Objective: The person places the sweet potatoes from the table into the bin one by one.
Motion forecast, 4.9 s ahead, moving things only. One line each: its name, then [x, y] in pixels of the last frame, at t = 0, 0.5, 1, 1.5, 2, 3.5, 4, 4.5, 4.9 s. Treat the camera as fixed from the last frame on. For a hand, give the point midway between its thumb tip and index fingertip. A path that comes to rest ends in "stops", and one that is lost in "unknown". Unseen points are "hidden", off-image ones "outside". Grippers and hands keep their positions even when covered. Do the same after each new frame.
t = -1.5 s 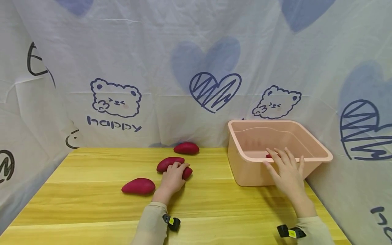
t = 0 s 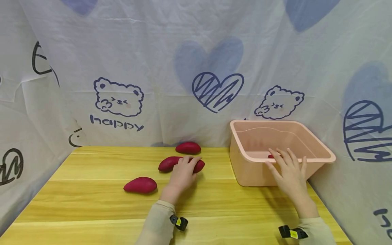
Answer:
purple sweet potato: [194, 165] [202, 163] [210, 156] [216, 149] [222, 141] [249, 127] [255, 129] [264, 133] [268, 136]
left hand: [198, 162] [205, 160] [213, 154] [220, 148] [225, 139] [250, 128] [255, 130] [263, 132] [266, 136]

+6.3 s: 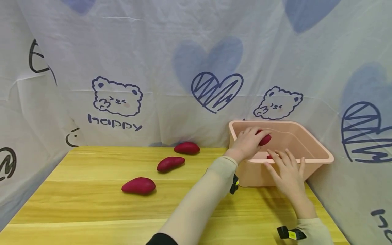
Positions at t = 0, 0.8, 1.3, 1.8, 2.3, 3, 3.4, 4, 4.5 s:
purple sweet potato: [262, 138] hidden hidden hidden hidden [247, 156] stops
left hand: [262, 137] [261, 139] [260, 137] [258, 134] [252, 137] [236, 143] [223, 146] [213, 156] [202, 162]

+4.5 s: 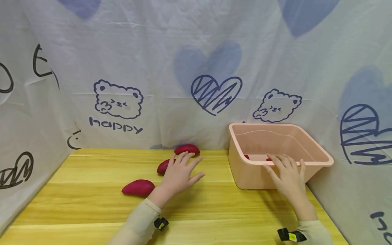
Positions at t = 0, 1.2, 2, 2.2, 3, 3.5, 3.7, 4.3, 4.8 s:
plump purple sweet potato: [139, 188] [139, 188] [139, 188] [139, 188] [141, 186] [142, 179] [143, 175] [146, 170] [151, 168]
left hand: [202, 164] [170, 175] [155, 181] [153, 183] [151, 183] [152, 175] [153, 172] [155, 168] [161, 166]

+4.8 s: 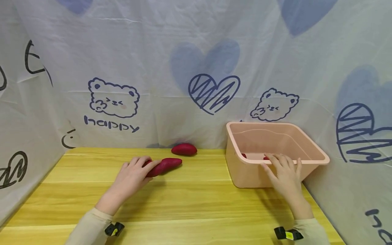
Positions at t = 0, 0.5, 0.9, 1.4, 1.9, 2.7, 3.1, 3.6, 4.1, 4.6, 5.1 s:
plump purple sweet potato: [148, 168] [157, 162] [168, 157] [181, 149] [195, 144] [215, 138] [225, 136] [235, 133] [244, 134] [253, 137] [256, 139]
left hand: [158, 167] [168, 161] [176, 156] [188, 149] [201, 146] [220, 139] [229, 136] [238, 133] [245, 135] [252, 137] [254, 140]

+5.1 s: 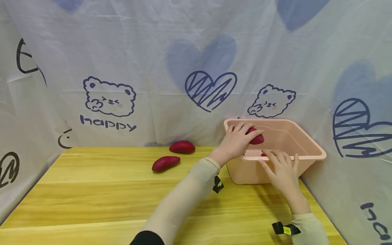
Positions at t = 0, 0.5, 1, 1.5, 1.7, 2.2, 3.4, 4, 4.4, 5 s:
plump purple sweet potato: [253, 136] [253, 137] [253, 139] [253, 139] [250, 147] [244, 150] stops
left hand: [251, 137] [251, 137] [251, 137] [251, 137] [250, 136] [250, 136] [247, 135] [235, 140] [226, 142] [215, 145]

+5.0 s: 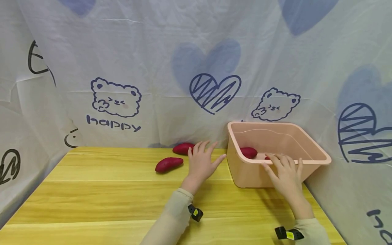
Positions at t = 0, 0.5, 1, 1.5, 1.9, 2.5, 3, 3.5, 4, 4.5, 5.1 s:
slender purple sweet potato: [168, 164] [168, 164] [168, 164] [168, 164] [168, 164] [170, 164] [170, 165] [172, 161] [174, 157] [181, 154] [191, 153]
left hand: [219, 147] [207, 150] [198, 152] [187, 154] [183, 156] [179, 159] [179, 159] [180, 157] [182, 152] [189, 151] [198, 150]

